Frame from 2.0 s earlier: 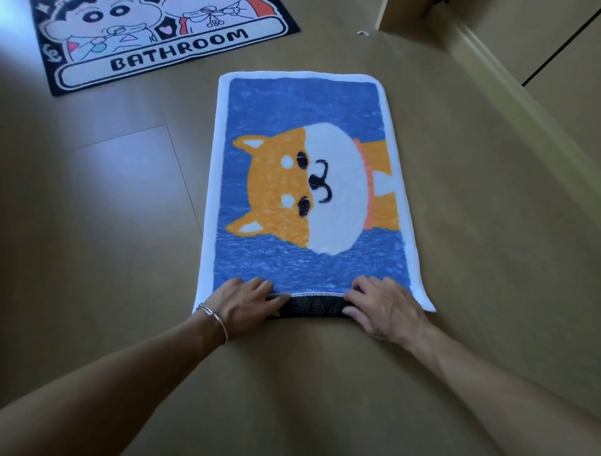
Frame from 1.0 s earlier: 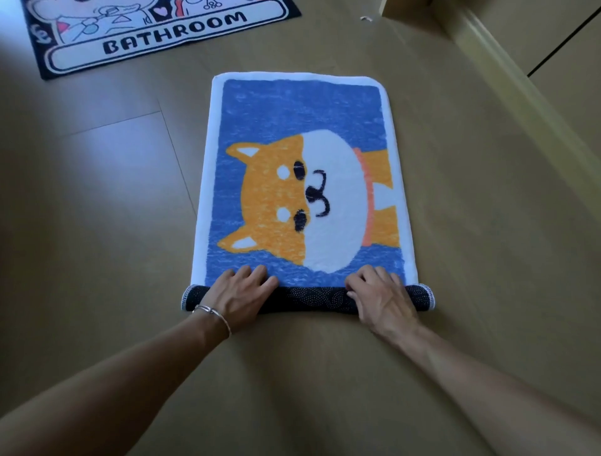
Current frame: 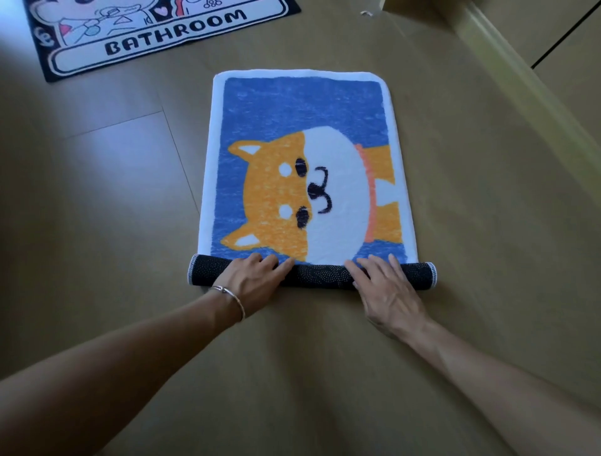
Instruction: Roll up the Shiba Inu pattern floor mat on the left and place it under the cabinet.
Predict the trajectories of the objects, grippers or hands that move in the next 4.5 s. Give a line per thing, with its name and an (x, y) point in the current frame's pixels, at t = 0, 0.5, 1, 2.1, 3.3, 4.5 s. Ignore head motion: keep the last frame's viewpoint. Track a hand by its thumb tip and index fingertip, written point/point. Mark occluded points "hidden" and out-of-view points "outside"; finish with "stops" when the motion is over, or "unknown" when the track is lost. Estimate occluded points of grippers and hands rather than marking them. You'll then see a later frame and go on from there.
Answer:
blue Shiba Inu floor mat: (307, 184) (307, 177) (308, 172) (290, 225) (288, 208) (288, 239)
left hand: (277, 271)/(293, 248) (278, 253)/(288, 231) (290, 266)/(303, 225) (306, 326)/(297, 282) (285, 285)/(286, 249) (284, 310)/(290, 272)
right hand: (362, 285)/(354, 268) (359, 270)/(338, 225) (361, 269)/(339, 233) (333, 320)/(316, 287) (326, 286)/(308, 248) (318, 308)/(310, 277)

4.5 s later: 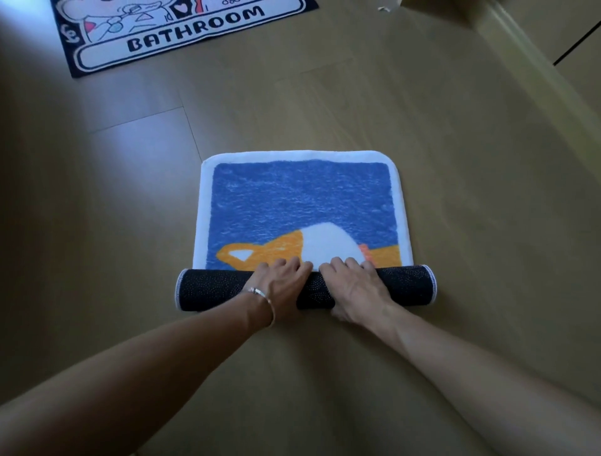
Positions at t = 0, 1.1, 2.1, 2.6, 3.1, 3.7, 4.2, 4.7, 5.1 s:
blue Shiba Inu floor mat: (303, 233) (303, 248) (306, 253) (307, 248) (308, 260) (312, 268) (484, 249) outside outside
left hand: (298, 302)/(304, 266) (304, 305)/(303, 269) (300, 281)/(301, 244) (289, 287)/(308, 226) (304, 292)/(311, 238) (309, 297)/(309, 248) (460, 284)/(480, 221) outside outside/(541, 146)
right hand: (331, 301)/(324, 271) (329, 306)/(323, 263) (336, 293)/(329, 251) (334, 274)/(320, 222) (333, 288)/(316, 232) (331, 301)/(332, 254) (474, 295)/(505, 244) outside (580, 200)/(596, 160)

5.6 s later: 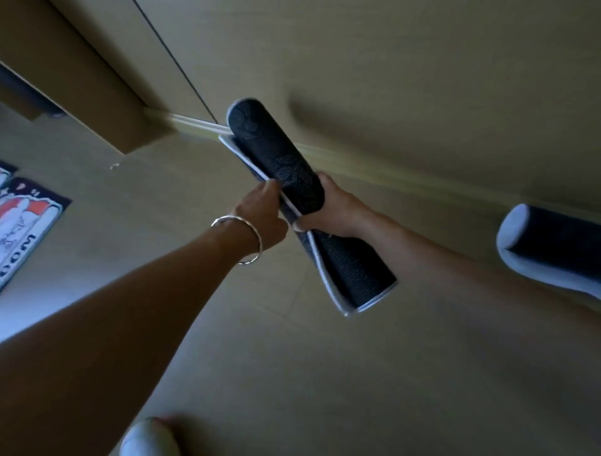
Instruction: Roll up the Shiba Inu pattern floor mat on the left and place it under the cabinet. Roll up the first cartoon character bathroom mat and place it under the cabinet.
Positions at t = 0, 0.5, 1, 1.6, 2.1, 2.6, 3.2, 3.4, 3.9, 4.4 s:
blue Shiba Inu floor mat: (305, 202) (393, 230) (374, 205) (390, 193) (398, 209) (419, 202) (437, 197) (437, 189) (437, 189) hidden
left hand: (284, 217)/(283, 190) (384, 264)/(413, 197) (357, 232)/(362, 183) (354, 196)/(376, 158) (364, 203)/(384, 162) (329, 226)/(344, 195) (258, 189)/(265, 150) (222, 207)/(223, 168) (130, 263)/(114, 235) (53, 333)/(20, 326)
right hand: (294, 226)/(306, 178) (437, 281)/(416, 205) (438, 256)/(420, 189) (446, 231)/(430, 171) (442, 237)/(429, 180) (436, 237)/(431, 180) (309, 196)/(317, 160) (252, 204)/(259, 182) (131, 275)/(133, 255) (155, 299)/(152, 276)

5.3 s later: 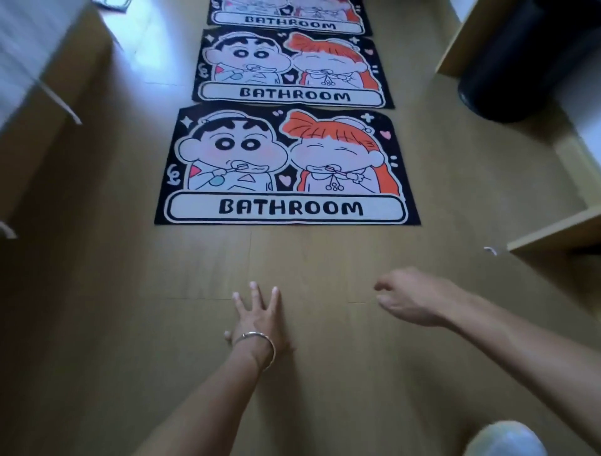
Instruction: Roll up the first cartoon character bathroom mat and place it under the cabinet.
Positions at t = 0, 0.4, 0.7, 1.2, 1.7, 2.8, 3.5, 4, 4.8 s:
black cartoon bathroom mat: (286, 165) (286, 165) (286, 165) (298, 169) (293, 168) (286, 209) (280, 206) (276, 200) (280, 197)
left hand: (294, 346)/(276, 287) (266, 317)/(271, 282) (271, 325)/(272, 281) (268, 257)/(262, 231) (232, 259)/(230, 245) (320, 271)/(313, 276) (227, 293)/(236, 287) (288, 299)/(292, 295) (270, 300)/(282, 290)
right hand: (384, 292)/(374, 292) (344, 262)/(340, 259) (303, 235)/(301, 222) (292, 209)/(286, 211) (291, 209)/(279, 210) (358, 221)/(361, 224) (320, 280)/(323, 256) (313, 261)/(319, 248) (334, 299)/(316, 288)

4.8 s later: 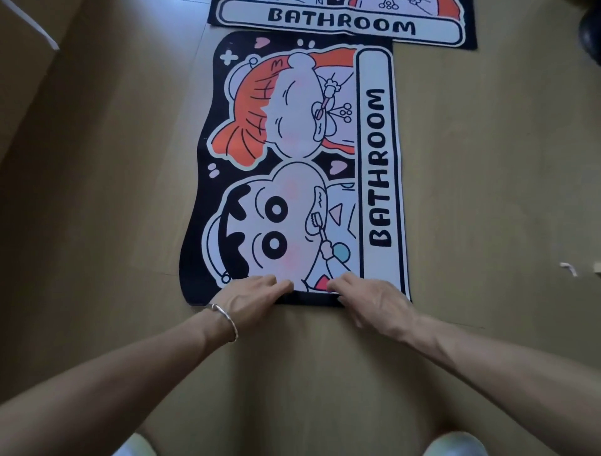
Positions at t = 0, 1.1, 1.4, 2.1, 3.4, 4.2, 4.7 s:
black cartoon bathroom mat: (299, 167) (299, 164) (300, 164) (298, 158) (284, 184) (281, 174) (280, 171)
left hand: (272, 292)/(288, 282) (260, 291)/(266, 282) (253, 282)/(264, 280) (239, 275)/(258, 263) (258, 312)/(252, 306) (252, 274)/(261, 263) (265, 272)/(273, 239)
right hand: (348, 302)/(328, 286) (358, 293)/(348, 284) (341, 290)/(350, 288) (361, 278)/(349, 270) (364, 287)/(350, 275) (345, 272)/(348, 258) (336, 252)/(338, 241)

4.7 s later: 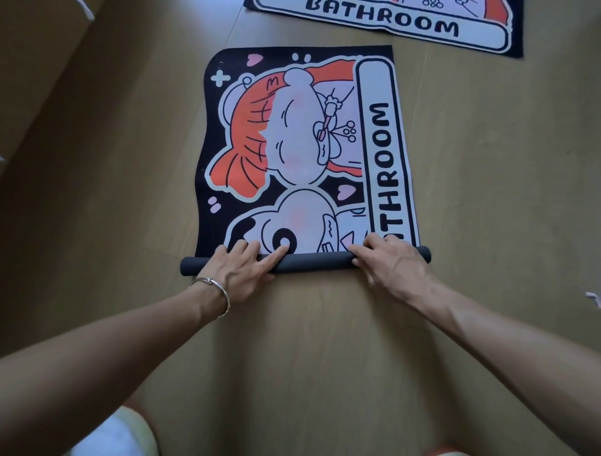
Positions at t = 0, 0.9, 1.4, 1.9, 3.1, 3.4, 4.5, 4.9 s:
black cartoon bathroom mat: (303, 165) (304, 156) (304, 152) (302, 145) (301, 121) (302, 120) (302, 230) (304, 226)
left hand: (277, 267)/(288, 234) (269, 236)/(265, 222) (267, 222)/(261, 216) (289, 242)/(286, 216) (295, 186)/(295, 162) (286, 185)/(287, 175) (285, 308)/(290, 291) (286, 294)/(303, 261)
right hand: (352, 255)/(354, 243) (354, 244)/(355, 228) (354, 247)/(355, 234) (350, 245)/(346, 218) (321, 188)/(320, 163) (322, 186)/(324, 172) (328, 323)/(327, 291) (318, 345)/(317, 300)

